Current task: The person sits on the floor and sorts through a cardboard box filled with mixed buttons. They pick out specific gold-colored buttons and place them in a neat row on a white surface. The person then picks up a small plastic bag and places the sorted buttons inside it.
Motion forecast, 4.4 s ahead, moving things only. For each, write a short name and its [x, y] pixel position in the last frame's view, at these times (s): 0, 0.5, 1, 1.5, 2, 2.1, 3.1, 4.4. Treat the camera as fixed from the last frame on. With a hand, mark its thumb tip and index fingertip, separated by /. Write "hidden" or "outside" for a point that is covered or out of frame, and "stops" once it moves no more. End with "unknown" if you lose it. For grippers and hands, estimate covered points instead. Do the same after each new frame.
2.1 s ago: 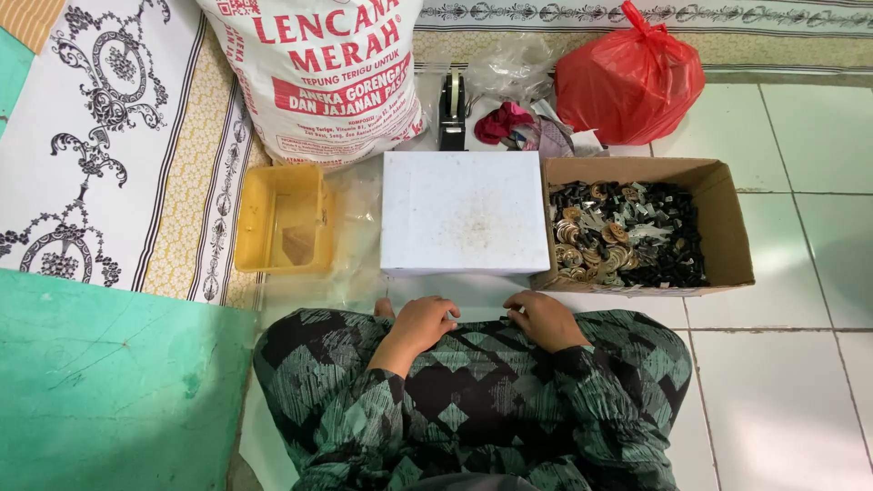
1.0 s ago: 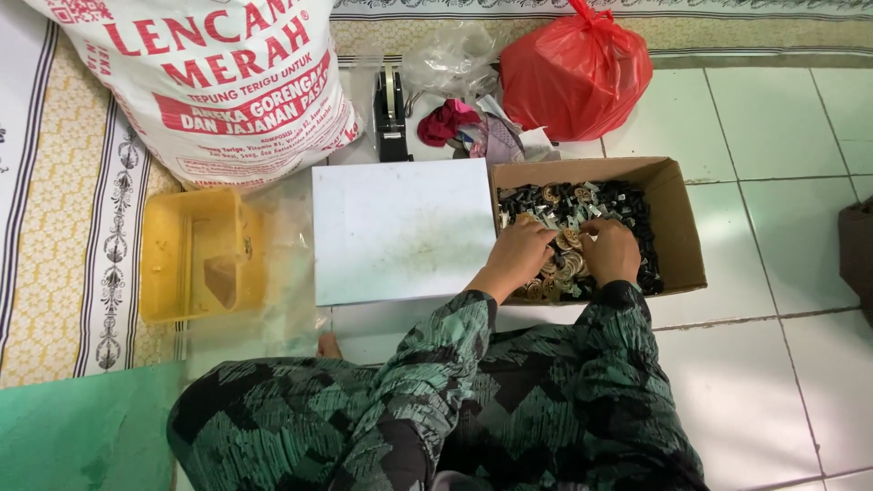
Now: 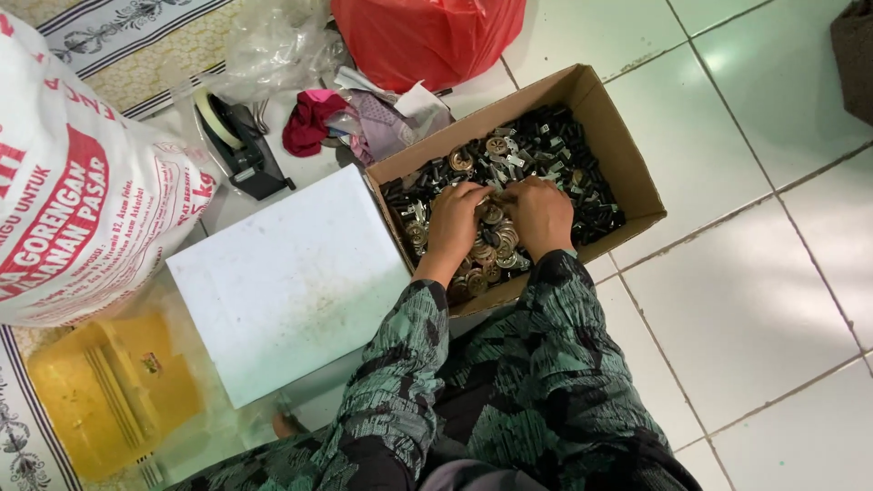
pair of gold buttons: hidden [501, 189] [496, 181] [434, 208] [297, 280] [294, 284] [293, 264] [286, 261]
left hand: [478, 206]/[489, 189] [492, 191]/[495, 186] [479, 183]/[480, 178] [416, 213]/[418, 207] [282, 296]/[280, 277] [279, 308]/[272, 284] [285, 270]/[275, 257] [299, 295]/[288, 270]
right hand: [512, 206]/[507, 195] [516, 189]/[511, 183] [516, 182]/[513, 177] [445, 206]/[445, 202] [307, 276]/[306, 268] [307, 275]/[307, 268] [307, 268]/[303, 255] [346, 289]/[339, 273]

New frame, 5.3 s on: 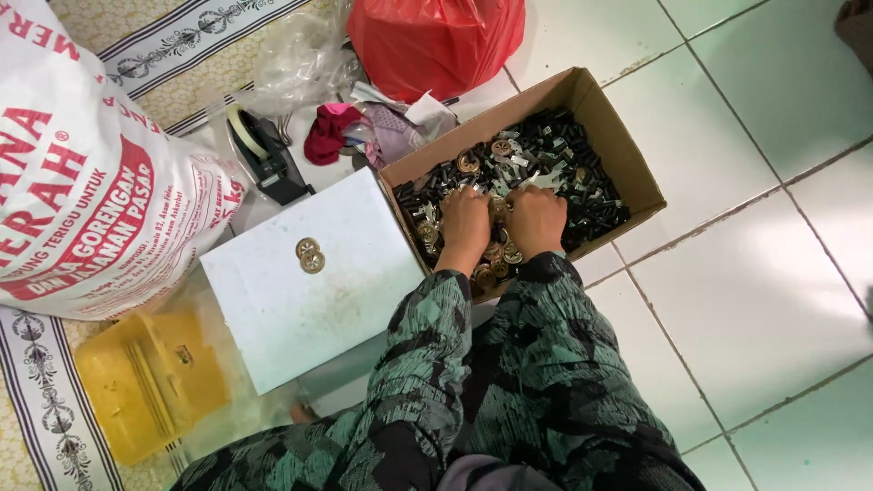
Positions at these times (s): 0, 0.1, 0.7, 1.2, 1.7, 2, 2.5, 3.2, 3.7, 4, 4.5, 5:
pair of gold buttons: hidden hidden [500, 202] [492, 197] [463, 213] [402, 254] [339, 282] [335, 274] [332, 272] [332, 273] [321, 281] [322, 279]
left hand: [484, 210]/[486, 200] [484, 212]/[485, 200] [494, 207]/[494, 197] [486, 201]/[482, 194] [446, 220]/[443, 212] [388, 265]/[380, 263] [318, 303]/[311, 299] [317, 293]/[306, 285] [325, 296]/[310, 289] [327, 296]/[310, 289] [306, 299]/[295, 291] [453, 247]/[460, 238]
right hand: [508, 209]/[509, 203] [508, 208]/[508, 204] [508, 206]/[508, 198] [496, 202]/[499, 195] [470, 220]/[470, 217] [398, 268]/[402, 263] [328, 293]/[334, 287] [329, 267]/[329, 262] [329, 271]/[324, 264] [327, 273]/[324, 265] [341, 279]/[337, 264] [531, 213]/[528, 207]

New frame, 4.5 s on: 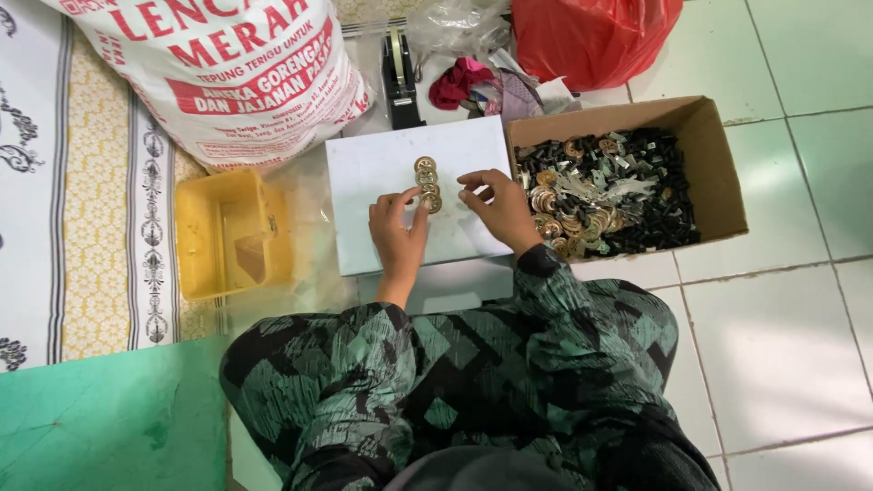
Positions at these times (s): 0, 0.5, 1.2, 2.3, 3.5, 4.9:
pair of gold buttons: hidden hidden hidden [620, 182] [434, 213] [434, 220]
left hand: [425, 202]/[420, 191] [575, 197]/[582, 193] [592, 204]/[587, 205] [618, 179]/[614, 177] [419, 214]/[422, 205] [430, 226]/[422, 215]
right hand: [464, 194]/[463, 181] [632, 202]/[630, 196] [611, 215]/[611, 220] [632, 185]/[633, 182] [447, 212]/[447, 206] [442, 222]/[446, 213]

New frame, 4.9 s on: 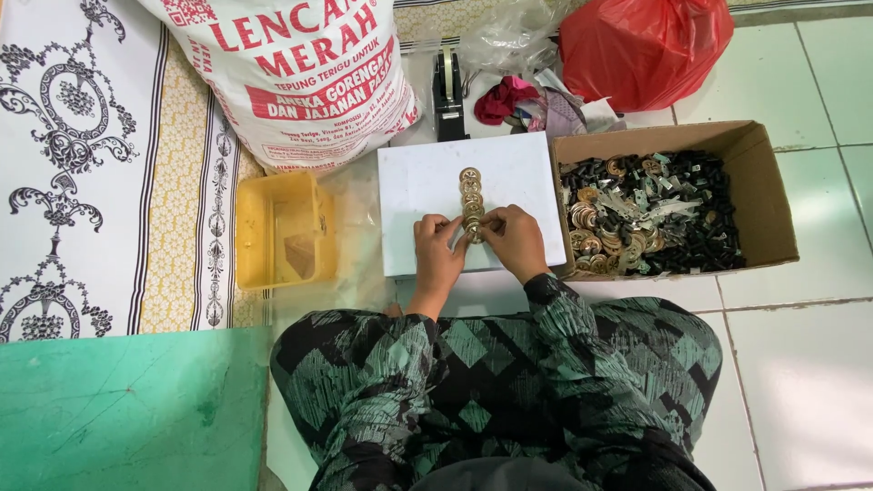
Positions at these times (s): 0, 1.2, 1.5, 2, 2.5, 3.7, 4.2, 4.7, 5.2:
pair of gold buttons: hidden hidden hidden hidden hidden [643, 214] [638, 206] [522, 241] [493, 185]
left hand: [469, 234]/[462, 223] [461, 225]/[458, 211] [529, 205]/[534, 192] [627, 229]/[634, 224] [612, 238]/[611, 237] [640, 211]/[638, 201] [638, 200]/[640, 190] [517, 245]/[516, 232] [480, 180]/[484, 172]
right hand: [481, 230]/[485, 222] [488, 232]/[490, 225] [604, 216]/[603, 209] [653, 243]/[654, 247] [638, 248]/[636, 252] [669, 213]/[670, 209] [656, 203]/[658, 197] [535, 242]/[532, 236] [502, 182]/[502, 173]

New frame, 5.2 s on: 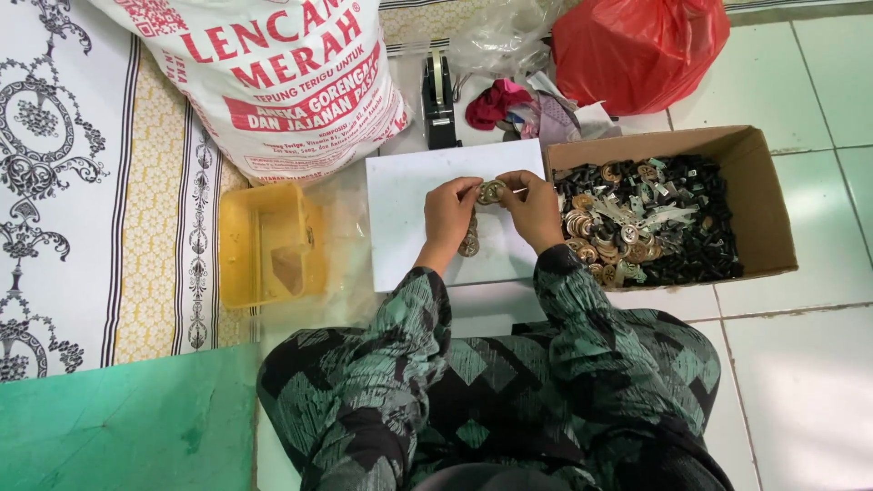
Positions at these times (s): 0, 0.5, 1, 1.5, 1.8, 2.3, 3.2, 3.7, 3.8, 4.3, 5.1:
pair of gold buttons: hidden hidden hidden hidden hidden hidden [629, 221] [611, 213] [604, 212] [534, 225] [488, 216]
left hand: [476, 188]/[480, 180] [473, 182]/[477, 177] [475, 181]/[478, 176] [492, 189]/[494, 180] [575, 208]/[581, 201] [624, 227]/[633, 223] [641, 208]/[638, 209] [616, 208]/[610, 202] [611, 212]/[605, 204] [537, 227]/[530, 219] [485, 234]/[477, 216]
right hand: [499, 191]/[499, 181] [494, 194]/[493, 186] [492, 195]/[494, 188] [519, 203]/[519, 193] [641, 213]/[640, 206] [649, 246]/[646, 248] [655, 231]/[660, 227] [644, 215]/[643, 206] [638, 212]/[636, 202] [550, 228]/[554, 215] [499, 215]/[503, 204]

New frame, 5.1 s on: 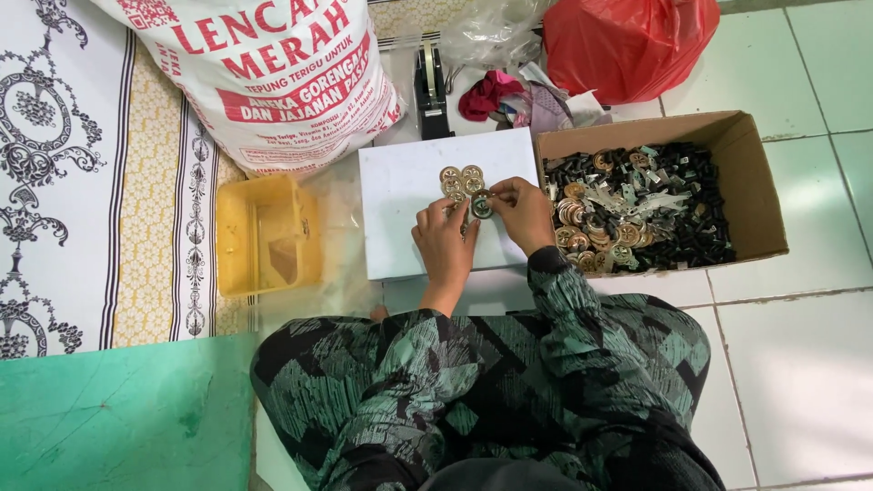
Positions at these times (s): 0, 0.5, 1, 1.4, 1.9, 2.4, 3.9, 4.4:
left hand: [475, 221]/[466, 203] [474, 214]/[466, 199] [475, 210]/[465, 194] [482, 219]/[469, 201] [479, 213]/[469, 197] [478, 214]/[468, 197] [609, 226]/[615, 220] [633, 203]/[635, 200]
right hand: [489, 202]/[493, 191] [485, 197]/[484, 190] [491, 198]/[486, 190] [495, 200]/[486, 194] [495, 200]/[484, 192] [493, 203]/[485, 195] [640, 238]/[637, 238] [650, 209]/[644, 205]

